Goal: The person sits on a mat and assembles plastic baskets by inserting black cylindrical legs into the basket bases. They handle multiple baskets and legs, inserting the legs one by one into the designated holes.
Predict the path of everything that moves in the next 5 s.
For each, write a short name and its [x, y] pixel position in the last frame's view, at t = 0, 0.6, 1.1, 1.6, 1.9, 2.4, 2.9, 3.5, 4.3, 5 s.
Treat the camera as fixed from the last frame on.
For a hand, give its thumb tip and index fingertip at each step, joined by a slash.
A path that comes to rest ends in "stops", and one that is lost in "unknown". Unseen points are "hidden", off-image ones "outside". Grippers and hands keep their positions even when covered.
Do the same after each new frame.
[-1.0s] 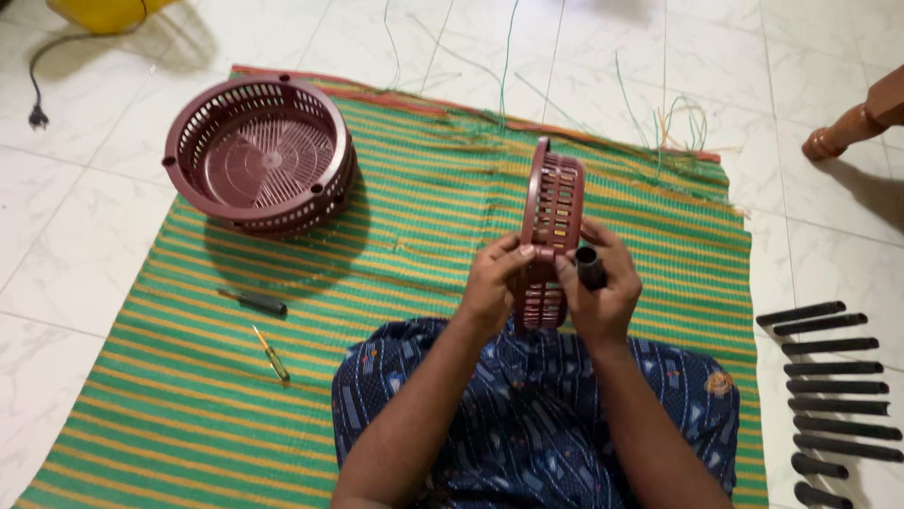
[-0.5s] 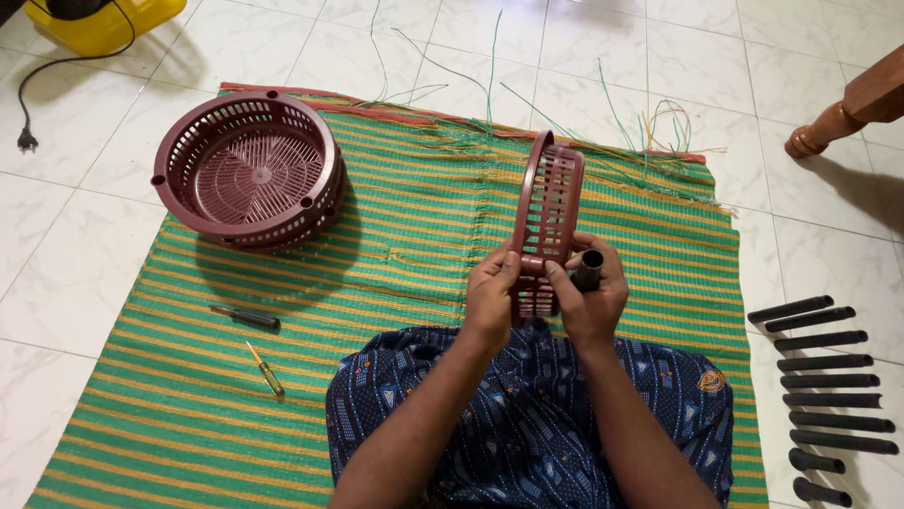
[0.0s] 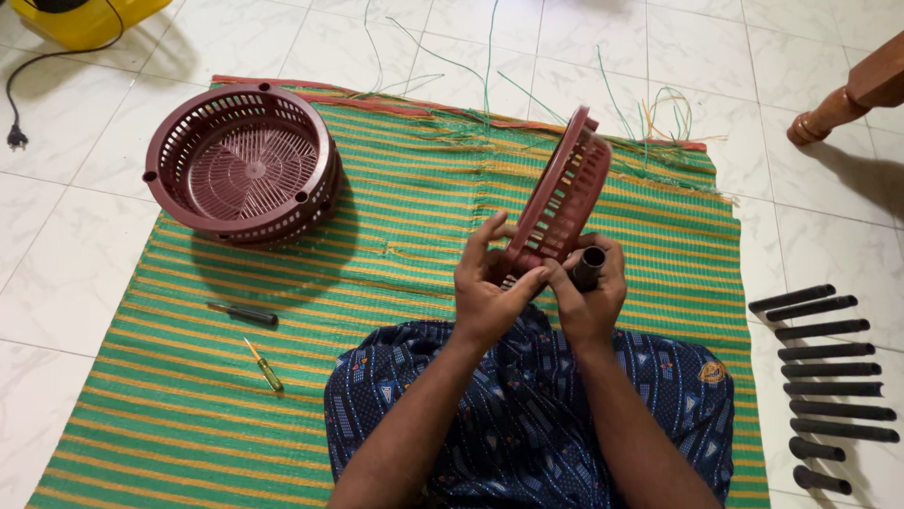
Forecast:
maroon plastic basket: [555, 205] [574, 198] [605, 209] [531, 192] [521, 201] [521, 208] [519, 209] [521, 206] [533, 204] [530, 204]
black cylindrical leg: [588, 267] [578, 283] [545, 327] [607, 273] [556, 267] [559, 255] stops
left hand: [546, 270]/[506, 212] [514, 272]/[494, 228] [479, 269]/[484, 223] [534, 259]/[506, 214] [521, 242]/[501, 197] [513, 240]/[519, 227] [510, 237]/[513, 221] [514, 241]/[517, 224] [516, 250]/[523, 224] [517, 249]/[524, 227]
right hand: [548, 262]/[571, 254] [536, 270]/[563, 274] [519, 288]/[541, 301] [566, 268]/[582, 260] [565, 270]/[562, 254] [550, 268]/[564, 245] [544, 267]/[559, 246] [546, 265]/[558, 246] [553, 264]/[563, 245] [552, 268]/[563, 240]

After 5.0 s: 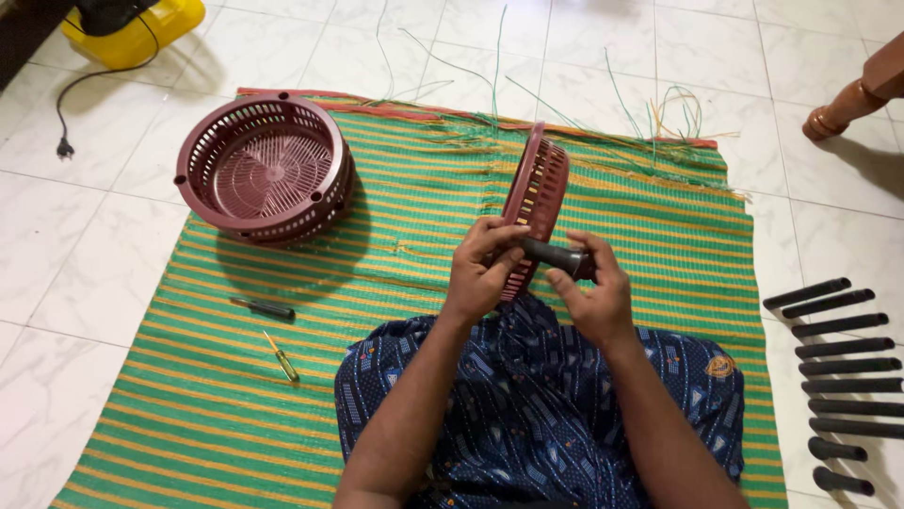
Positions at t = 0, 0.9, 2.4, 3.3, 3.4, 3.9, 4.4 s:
maroon plastic basket: [534, 209] [539, 215] [512, 212] [520, 208] [533, 200] [540, 209] [536, 213]
left hand: [522, 252]/[528, 231] [523, 255]/[531, 238] [534, 264]/[542, 247] [535, 260]/[545, 244] [531, 255]/[542, 240] [527, 249]/[533, 216] [528, 249]/[513, 206]
right hand: [556, 271]/[567, 244] [556, 273]/[566, 258] [572, 255]/[558, 267] [576, 251]/[561, 259] [570, 262]/[568, 256] [569, 255]/[562, 251] [573, 240]/[560, 244]

